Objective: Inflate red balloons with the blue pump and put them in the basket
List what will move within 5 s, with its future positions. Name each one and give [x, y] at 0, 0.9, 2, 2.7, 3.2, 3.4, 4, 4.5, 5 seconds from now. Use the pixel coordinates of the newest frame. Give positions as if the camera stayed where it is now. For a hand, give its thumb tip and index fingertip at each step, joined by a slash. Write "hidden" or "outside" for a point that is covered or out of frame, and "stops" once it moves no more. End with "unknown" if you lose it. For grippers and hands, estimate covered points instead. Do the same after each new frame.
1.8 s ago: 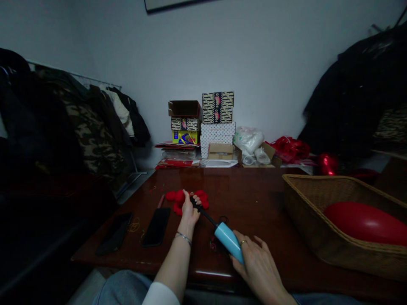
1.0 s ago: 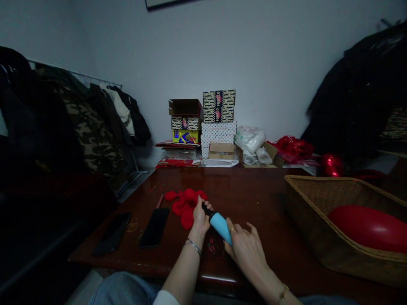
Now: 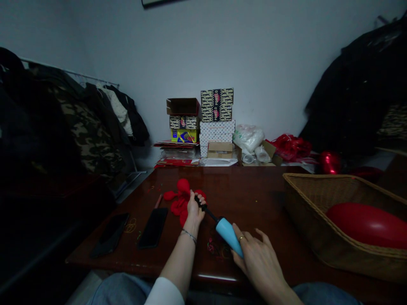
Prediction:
red balloon: [184, 186] [182, 187] [188, 199] [181, 187] [193, 191] [193, 196] [176, 188] [186, 194] [184, 193]
left hand: [192, 189]/[196, 195] [190, 187]/[192, 192] [197, 194]/[200, 198] [188, 191]/[189, 195] [201, 195]/[204, 200] [205, 198]/[207, 203] [186, 188]/[187, 192] [196, 196]/[197, 202] [195, 196]/[195, 200]
right hand: [238, 248]/[233, 226] [238, 251]/[232, 226] [232, 242]/[229, 221] [237, 255]/[230, 229] [233, 244]/[229, 223] [232, 243]/[229, 221] [239, 255]/[232, 228] [232, 250]/[227, 227] [232, 252]/[227, 228]

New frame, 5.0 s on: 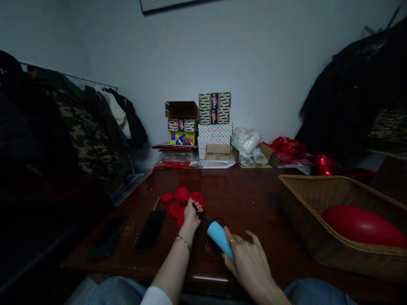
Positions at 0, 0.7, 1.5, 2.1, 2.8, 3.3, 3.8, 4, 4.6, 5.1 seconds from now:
red balloon: [182, 195] [184, 194] [179, 194] [188, 197] [182, 196] [181, 192] [187, 196] [183, 195] [171, 193] [185, 195]
left hand: [193, 198]/[193, 202] [194, 197]/[195, 201] [188, 196]/[188, 200] [199, 200]/[201, 205] [192, 198]/[192, 202] [190, 194]/[191, 199] [198, 199]/[200, 206] [194, 198]/[194, 203] [184, 194]/[184, 198] [197, 198]/[198, 205]
right hand: [229, 252]/[225, 228] [230, 250]/[225, 228] [234, 260]/[228, 232] [231, 251]/[227, 228] [237, 259]/[229, 231] [231, 252]/[225, 228] [225, 247]/[222, 225] [229, 254]/[224, 229] [233, 261]/[225, 234] [224, 248]/[221, 227]

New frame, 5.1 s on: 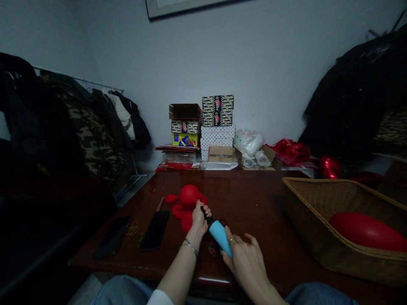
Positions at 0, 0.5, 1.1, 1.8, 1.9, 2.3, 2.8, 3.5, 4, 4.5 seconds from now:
blue hand pump: [218, 230] [220, 234] [221, 238] [215, 232] [217, 233] [222, 240] [217, 234] [222, 242] [218, 233] [217, 230]
red balloon: [189, 196] [190, 197] [178, 197] [189, 198] [188, 197] [179, 193] [188, 198] [184, 195] [182, 194] [189, 196]
left hand: [201, 199]/[202, 206] [200, 202]/[202, 207] [191, 198]/[191, 202] [200, 201]/[201, 208] [199, 199]/[199, 206] [189, 194]/[188, 199] [200, 202]/[201, 208] [192, 199]/[192, 203] [194, 197]/[194, 202] [201, 199]/[204, 208]
right hand: [228, 250]/[225, 229] [232, 256]/[228, 231] [236, 260]/[228, 233] [228, 254]/[225, 230] [229, 256]/[225, 231] [239, 268]/[231, 237] [228, 254]/[226, 231] [238, 269]/[232, 239] [231, 254]/[226, 230] [229, 249]/[226, 229]

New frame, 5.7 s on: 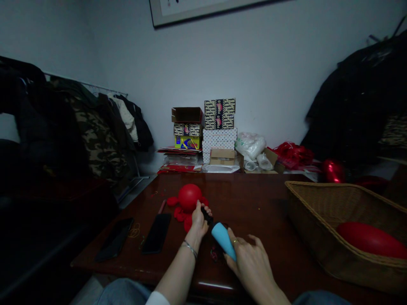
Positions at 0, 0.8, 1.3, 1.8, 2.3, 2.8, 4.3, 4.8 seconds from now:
blue hand pump: [220, 233] [228, 245] [223, 238] [219, 233] [227, 243] [220, 231] [221, 233] [219, 230]
left hand: [199, 200]/[203, 206] [193, 200]/[195, 205] [195, 201]/[198, 207] [202, 202]/[206, 209] [192, 196]/[194, 201] [198, 198]/[202, 204] [198, 197]/[202, 204] [201, 197]/[205, 205]
right hand: [232, 253]/[228, 229] [245, 273]/[236, 245] [237, 261]/[231, 235] [230, 253]/[227, 231] [244, 270]/[235, 241] [231, 251]/[228, 227] [233, 255]/[228, 229] [231, 252]/[227, 228]

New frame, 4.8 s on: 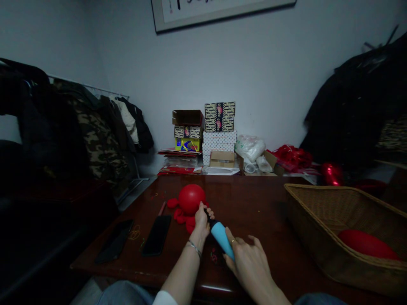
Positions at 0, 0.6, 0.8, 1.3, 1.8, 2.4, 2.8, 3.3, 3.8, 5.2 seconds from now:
blue hand pump: [219, 232] [232, 248] [227, 242] [218, 230] [230, 246] [222, 236] [219, 232] [232, 248] [221, 233] [219, 231]
left hand: [201, 199]/[205, 207] [194, 197]/[197, 203] [195, 198]/[198, 204] [201, 199]/[206, 207] [196, 197]/[199, 203] [198, 199]/[203, 205] [202, 200]/[206, 208] [195, 195]/[197, 202] [198, 195]/[202, 203] [197, 193]/[201, 200]
right hand: [231, 254]/[227, 229] [251, 278]/[239, 248] [244, 268]/[233, 239] [228, 249]/[225, 225] [248, 274]/[237, 247] [235, 255]/[229, 230] [230, 252]/[227, 228] [251, 278]/[240, 248] [234, 253]/[229, 228] [232, 252]/[227, 228]

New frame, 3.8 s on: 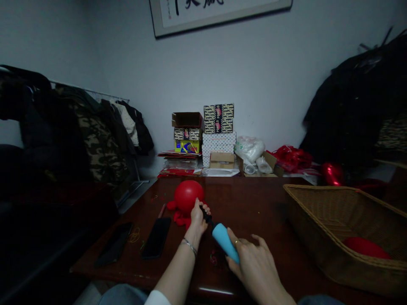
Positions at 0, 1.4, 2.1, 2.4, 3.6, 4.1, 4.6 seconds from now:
blue hand pump: [221, 235] [219, 233] [222, 236] [233, 250] [225, 246] [221, 240] [216, 231]
right hand: [234, 255]/[228, 230] [232, 254]/[227, 229] [236, 261]/[229, 233] [255, 283]/[241, 255] [241, 274]/[231, 244] [236, 264]/[228, 236] [225, 252]/[223, 228]

